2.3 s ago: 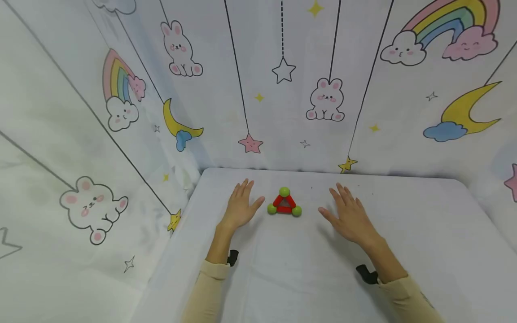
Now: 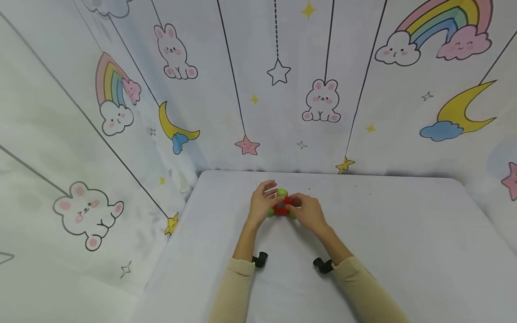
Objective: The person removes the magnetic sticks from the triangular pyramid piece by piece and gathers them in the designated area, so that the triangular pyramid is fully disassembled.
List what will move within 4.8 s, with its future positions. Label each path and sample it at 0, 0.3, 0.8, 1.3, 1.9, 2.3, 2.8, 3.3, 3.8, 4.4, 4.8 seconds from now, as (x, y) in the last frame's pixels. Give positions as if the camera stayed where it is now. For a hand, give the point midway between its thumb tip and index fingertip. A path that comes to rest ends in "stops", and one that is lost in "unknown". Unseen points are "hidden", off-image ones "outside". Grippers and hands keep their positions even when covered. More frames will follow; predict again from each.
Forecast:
green magnetic ball: (282, 193) (281, 192) (281, 192) (276, 189) (267, 189) (264, 190) (260, 193) (258, 197) (262, 200) stops
left hand: (281, 189) (281, 187) (283, 187) (277, 184) (265, 183) (260, 184) (256, 187) (255, 191) (258, 195) stops
right hand: (289, 203) (286, 200) (286, 200) (289, 199) (295, 197) (300, 194) (309, 195) (315, 198) (321, 201) (323, 204) (313, 194)

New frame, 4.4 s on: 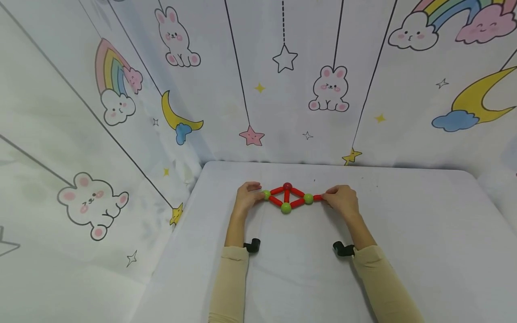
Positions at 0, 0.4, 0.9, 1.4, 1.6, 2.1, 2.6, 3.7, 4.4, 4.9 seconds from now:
red magnetic stick: (275, 202) (276, 201) (276, 202) (278, 203) (278, 203) hidden hidden hidden (283, 207) (284, 208)
left hand: (263, 190) (264, 188) (266, 189) (267, 190) (268, 190) (269, 190) (271, 191) stops
right hand: (329, 196) (318, 187) (289, 189) (279, 193) (278, 195) (279, 198) (282, 192) (285, 188) (282, 192) (281, 193)

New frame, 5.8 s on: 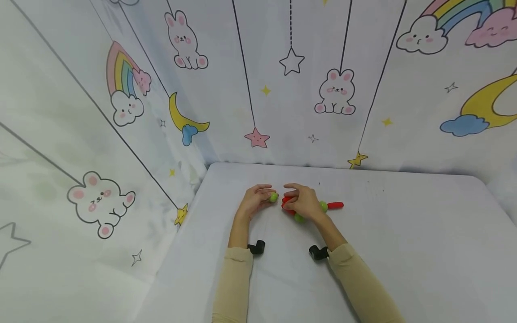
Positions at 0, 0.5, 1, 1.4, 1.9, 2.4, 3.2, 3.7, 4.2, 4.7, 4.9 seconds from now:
green magnetic ball: (274, 196) (263, 189) (262, 181) stops
left hand: (272, 190) (262, 182) (261, 175) (260, 175) (261, 177) (261, 178) (258, 174) (267, 181) (278, 192) (284, 199) (286, 198)
right hand: (285, 196) (286, 196) (285, 197) (286, 197) (286, 197) (286, 199) (287, 196) (290, 195) (299, 202) stops

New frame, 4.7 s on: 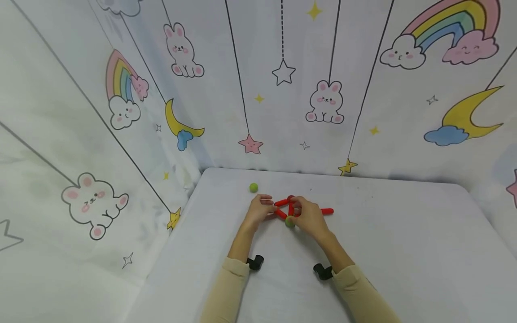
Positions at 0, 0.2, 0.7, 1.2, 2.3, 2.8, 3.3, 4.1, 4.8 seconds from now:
red magnetic stick: (281, 214) (281, 214) (280, 214) (280, 214) (276, 206) (259, 197) (251, 197) (240, 197) (236, 198)
left hand: (276, 203) (277, 203) (277, 203) (278, 202) (271, 195) (253, 189) (245, 189) (235, 190) (231, 192)

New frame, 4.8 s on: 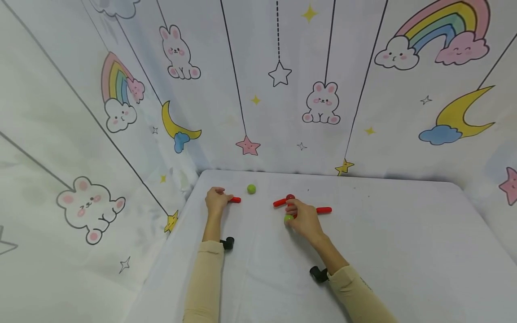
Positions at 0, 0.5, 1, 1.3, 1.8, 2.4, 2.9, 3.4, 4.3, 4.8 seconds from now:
left hand: (229, 193) (228, 193) (229, 192) (228, 193) (227, 194) (246, 186) (266, 192) (278, 197) stops
right hand: (288, 213) (289, 212) (289, 211) (290, 208) (297, 193) (294, 190) (292, 191) stops

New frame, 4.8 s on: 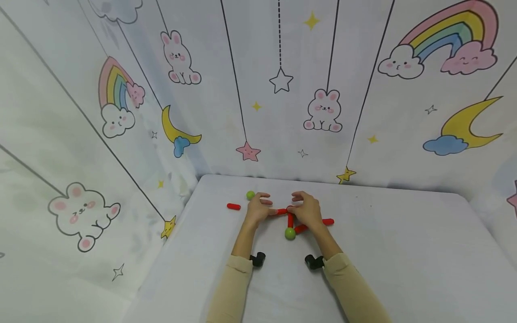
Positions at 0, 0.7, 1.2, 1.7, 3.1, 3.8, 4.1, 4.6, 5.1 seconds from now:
red magnetic stick: (280, 212) (279, 210) (279, 211) (278, 210) (236, 207) (230, 210) stops
left hand: (275, 204) (274, 203) (273, 203) (271, 203) (229, 199) (224, 203) (225, 203) (224, 203) (223, 197)

